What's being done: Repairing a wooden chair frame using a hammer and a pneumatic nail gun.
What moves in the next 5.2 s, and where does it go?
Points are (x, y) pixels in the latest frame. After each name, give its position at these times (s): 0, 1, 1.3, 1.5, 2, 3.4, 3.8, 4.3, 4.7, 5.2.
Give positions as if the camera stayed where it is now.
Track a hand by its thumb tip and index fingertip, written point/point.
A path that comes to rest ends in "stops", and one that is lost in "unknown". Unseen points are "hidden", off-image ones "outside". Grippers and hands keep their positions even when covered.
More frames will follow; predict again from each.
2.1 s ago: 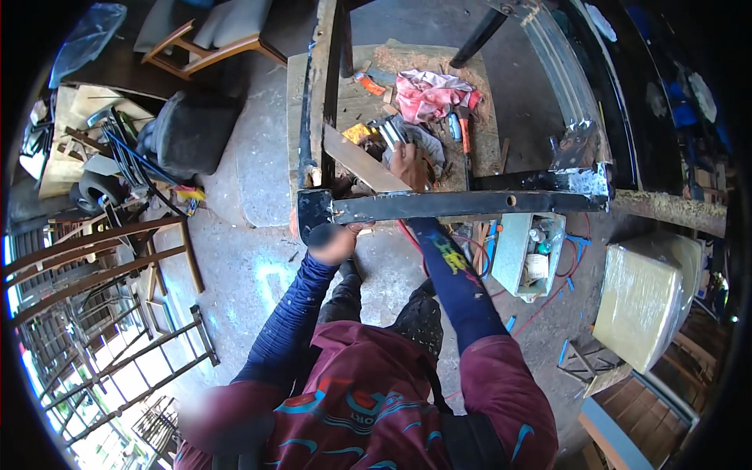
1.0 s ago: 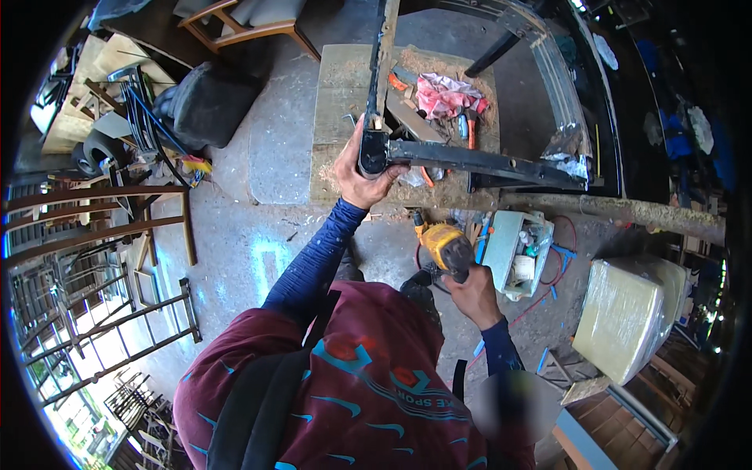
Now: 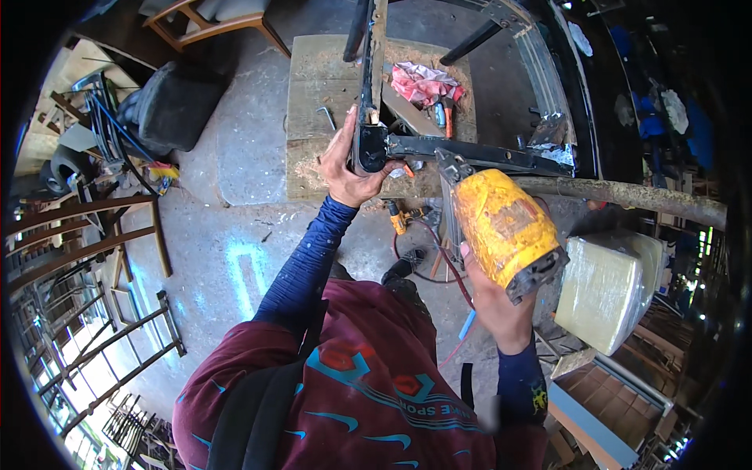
yellow pneumatic nail gun: (499, 226) (499, 212) (511, 209) (510, 200) (451, 67) (530, 213) (481, 255) (443, 246) (391, 135) (361, 119)
black wooden chair frame: (458, 150) (464, 152) (439, 151) (432, 146) (449, 150) (445, 149) (464, 154) (463, 155) (443, 155) (425, 177)
left hand: (403, 165)/(352, 110) (409, 167)/(356, 109) (408, 164)/(357, 109) (407, 162)/(357, 108) (409, 163)/(362, 107) (405, 159)/(368, 105) (406, 167)/(370, 123) (400, 168)/(375, 140) (377, 171)/(366, 150) (356, 189)/(343, 174)
right hand: (464, 260)/(474, 236) (474, 254)/(479, 231) (483, 250)/(482, 221) (482, 236)/(482, 208) (475, 131)/(472, 96) (498, 241)/(506, 265) (445, 276)/(446, 252) (430, 266)/(435, 251) (378, 185)/(387, 164) (424, 140)/(436, 134)

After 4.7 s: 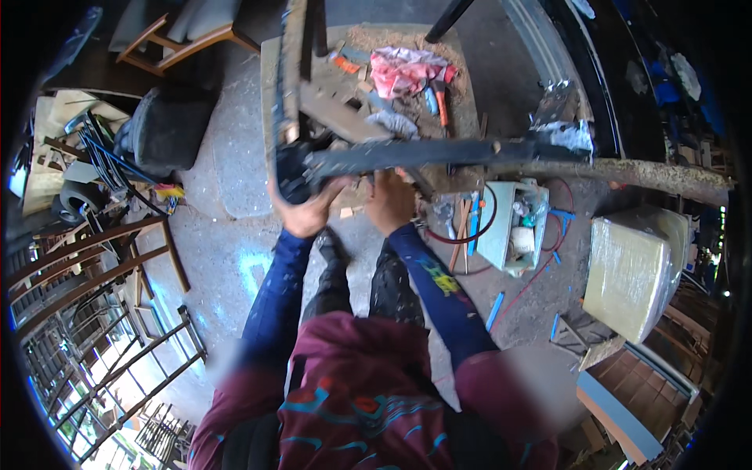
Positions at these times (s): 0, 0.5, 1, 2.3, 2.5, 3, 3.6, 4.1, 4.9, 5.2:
yellow pneumatic nail gun: (378, 132) (338, 119) stops
claw hammer with orange handle: (443, 109) (443, 109) (372, 119) (377, 128) (401, 135) (529, 187) (471, 185) (447, 201) (387, 103) (381, 94)
black wooden chair frame: (429, 153) (417, 179) (417, 185) (426, 179) (437, 160) (430, 143) (441, 140) (412, 138) (432, 137) (435, 140)
left hand: (351, 182)/(335, 160) (337, 202)/(321, 186) (333, 204)/(310, 185) (351, 202)/(326, 187) (373, 192)/(332, 155) (372, 192)/(343, 135) (371, 173)/(352, 139) (369, 172)/(353, 141) (370, 167)/(354, 134) (369, 169)/(353, 135)
right hand: (371, 188)/(379, 164) (420, 132)/(433, 123) (400, 134)/(402, 132) (385, 147)/(375, 137) (426, 172)/(428, 165) (525, 269)/(538, 207) (486, 270)/(471, 204) (485, 266)/(465, 207) (434, 178)/(375, 104) (413, 180)/(353, 101)

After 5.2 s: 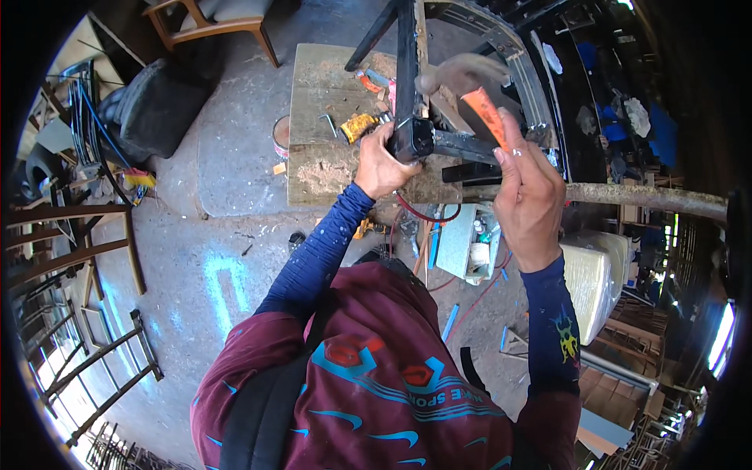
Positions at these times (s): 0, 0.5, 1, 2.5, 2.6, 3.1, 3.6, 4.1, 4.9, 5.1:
claw hammer with orange handle: (485, 112) (510, 121) (499, 166) (519, 120) (514, 136) (519, 111) (513, 99) (513, 138) (516, 188) (508, 184)
black wooden chair frame: (468, 147) (472, 149) (458, 141) (476, 166) (478, 166) (482, 158) (484, 161) (483, 164) (486, 157) (488, 158)
left hand: (417, 161)/(406, 135) (418, 160)/(406, 137) (414, 161)/(406, 135) (403, 180)/(391, 155) (407, 178)/(396, 154) (418, 174)/(399, 149) (410, 172)/(400, 151) (414, 177)/(401, 154) (420, 173)/(411, 142) (421, 173)/(413, 141)
right hand: (501, 155)/(498, 112) (524, 165)/(523, 126) (517, 201)/(520, 165) (542, 154)/(531, 140) (544, 150)/(533, 134) (539, 133)/(536, 117) (527, 125)/(520, 113) (541, 151)/(533, 134) (539, 209)/(523, 174) (537, 207)/(525, 172)

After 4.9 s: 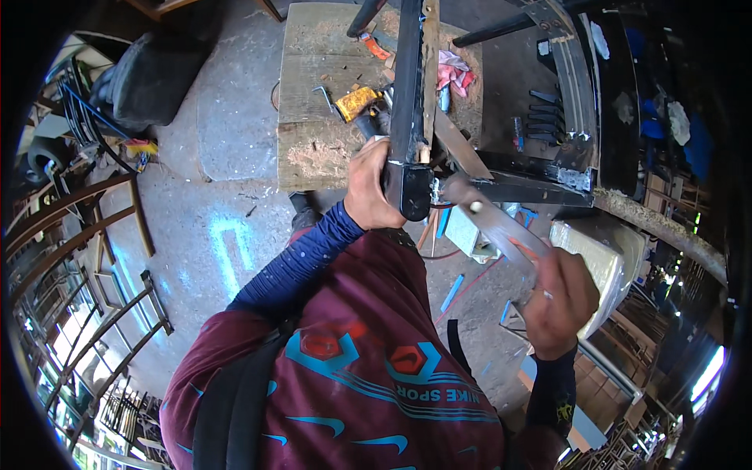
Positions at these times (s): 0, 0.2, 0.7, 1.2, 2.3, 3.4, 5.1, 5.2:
claw hammer with orange handle: (524, 247) (517, 235) (521, 201) (535, 249) (512, 256) (406, 206) (371, 227) (373, 231)
black wooden chair frame: (499, 189) (502, 191) (483, 188) (469, 190) (469, 173) (503, 182) (500, 138) (502, 137)
left hand: (415, 189)/(409, 149) (417, 189)/(411, 149) (420, 187)/(405, 156) (414, 180)/(383, 112) (416, 166)/(396, 112) (369, 10)/outside outside outside
right hand: (545, 275)/(537, 237) (544, 269)/(540, 236) (553, 240)/(545, 199) (534, 271)/(552, 252) (496, 288)/(516, 273) (387, 188)/(398, 192) (347, 219)/(339, 216) (342, 223)/(339, 220)

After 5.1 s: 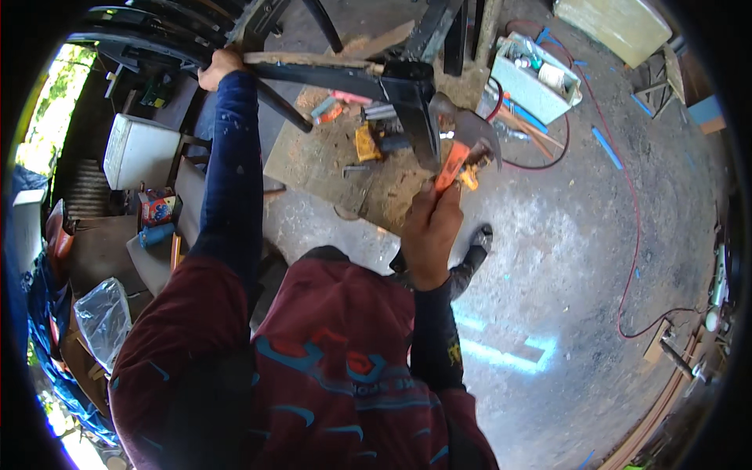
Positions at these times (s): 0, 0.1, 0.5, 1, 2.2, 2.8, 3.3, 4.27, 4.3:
claw hammer with orange handle: (452, 162) (459, 162) (509, 160) (446, 84) (437, 75) stops
black wooden chair frame: (429, 29) (425, 27) (428, 26) (437, 37) (429, 42) (405, 33) (423, 27) (439, 34) (438, 34)
left hand: (206, 53)/(203, 49) (213, 46)/(215, 40) (341, 127)/(341, 125) (436, 96)/(394, 96) (304, 61)/(333, 92) (302, 71)/(325, 102) (314, 71)/(337, 94) (319, 86)/(360, 106) (319, 88)/(362, 109)
right hand: (437, 182)/(434, 190) (442, 190)/(440, 192) (505, 178)/(504, 169) (449, 86)/(443, 76) (409, 123)/(420, 109) (393, 134)/(415, 126) (450, 30)/(442, 15) (414, 70)/(412, 42) (415, 70)/(413, 42)

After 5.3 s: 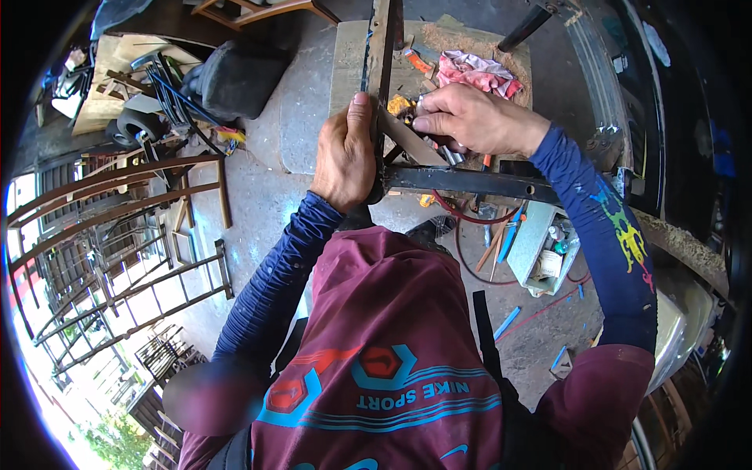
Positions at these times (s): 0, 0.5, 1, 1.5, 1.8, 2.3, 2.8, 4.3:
right hand: (407, 114)/(446, 133) (415, 117)/(440, 127) (425, 126)/(424, 136) (423, 129)/(417, 130) (419, 124)/(415, 122) stops

